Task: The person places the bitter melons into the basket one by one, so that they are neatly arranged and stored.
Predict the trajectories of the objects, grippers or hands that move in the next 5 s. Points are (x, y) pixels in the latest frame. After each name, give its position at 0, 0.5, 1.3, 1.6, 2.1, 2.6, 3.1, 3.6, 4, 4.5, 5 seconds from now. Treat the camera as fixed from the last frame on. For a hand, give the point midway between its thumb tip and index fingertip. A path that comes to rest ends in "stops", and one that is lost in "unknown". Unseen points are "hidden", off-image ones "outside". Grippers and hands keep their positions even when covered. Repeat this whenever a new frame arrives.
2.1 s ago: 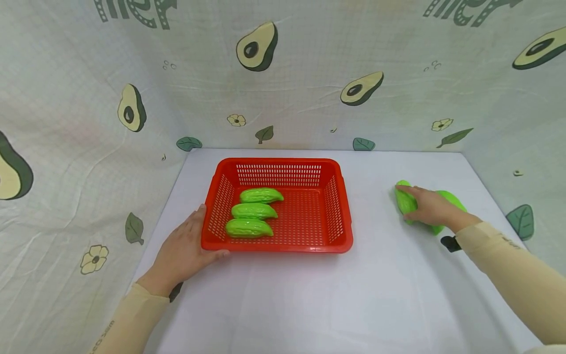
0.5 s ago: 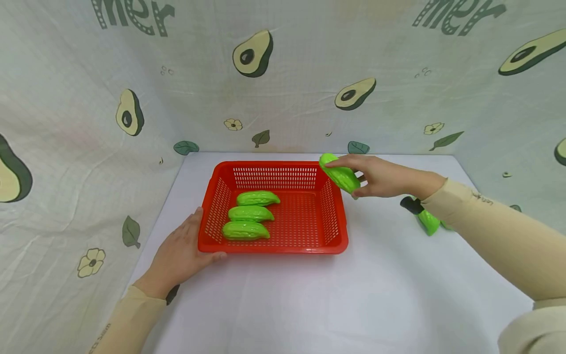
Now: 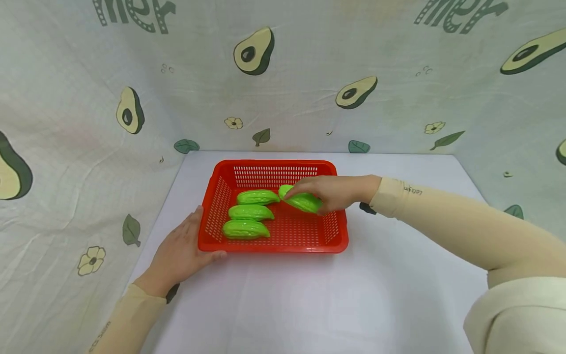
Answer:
green toy bitter melon: (301, 200) (289, 218) (288, 227) (288, 228) (289, 230) stops
right hand: (304, 208) (291, 227) (291, 235) (291, 235) (291, 238) (291, 239) (289, 228) (315, 185) (377, 166) (422, 194) (425, 203)

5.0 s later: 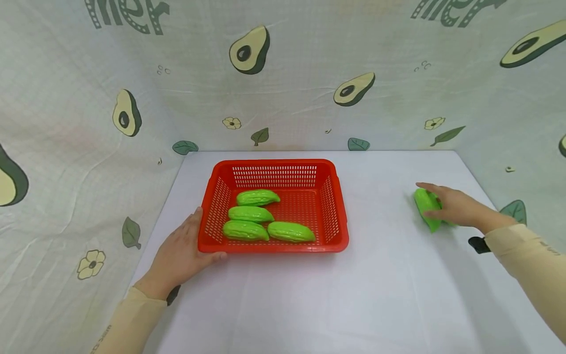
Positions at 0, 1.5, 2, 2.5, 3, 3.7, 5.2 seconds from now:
green toy bitter melon: (428, 208) (415, 193) (378, 165) (333, 171) (307, 190) (295, 204) (295, 216)
right hand: (426, 200) (416, 192) (381, 165) (333, 172) (304, 193) (291, 208) (292, 221)

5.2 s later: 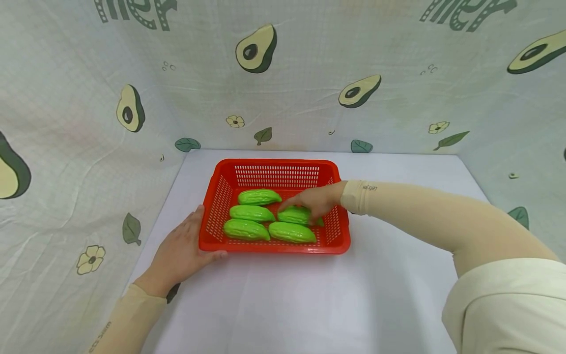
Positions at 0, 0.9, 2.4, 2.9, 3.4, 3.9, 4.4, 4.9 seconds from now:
green toy bitter melon: (455, 216) (455, 216) (455, 216) (456, 211) (453, 210) (451, 211) (445, 201) (412, 168)
right hand: (294, 221) (294, 217) (443, 191) (455, 207) (455, 211) (453, 211) (447, 200) (412, 166)

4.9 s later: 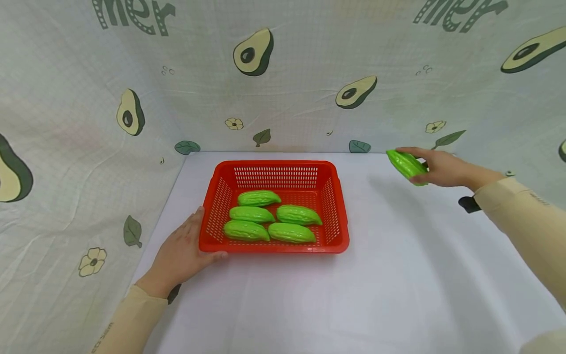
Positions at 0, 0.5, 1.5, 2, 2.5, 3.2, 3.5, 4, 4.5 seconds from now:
green toy bitter melon: (408, 167) (376, 157) (343, 160) (339, 158) (335, 160) (320, 167) (315, 170) (308, 174) (299, 173)
right hand: (409, 165) (377, 157) (339, 163) (337, 166) (335, 165) (316, 172) (311, 172) (302, 178) (291, 175)

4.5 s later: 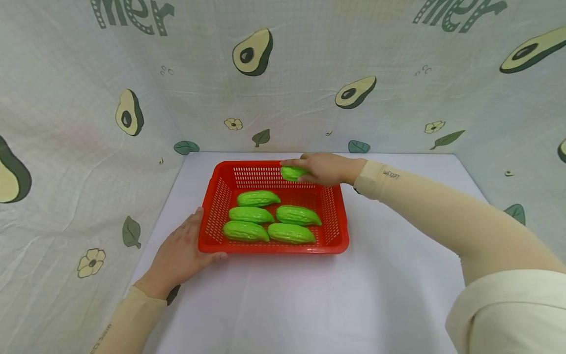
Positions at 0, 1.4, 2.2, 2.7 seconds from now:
green toy bitter melon: (298, 173) (297, 197) stops
right hand: (291, 175) (288, 199) stops

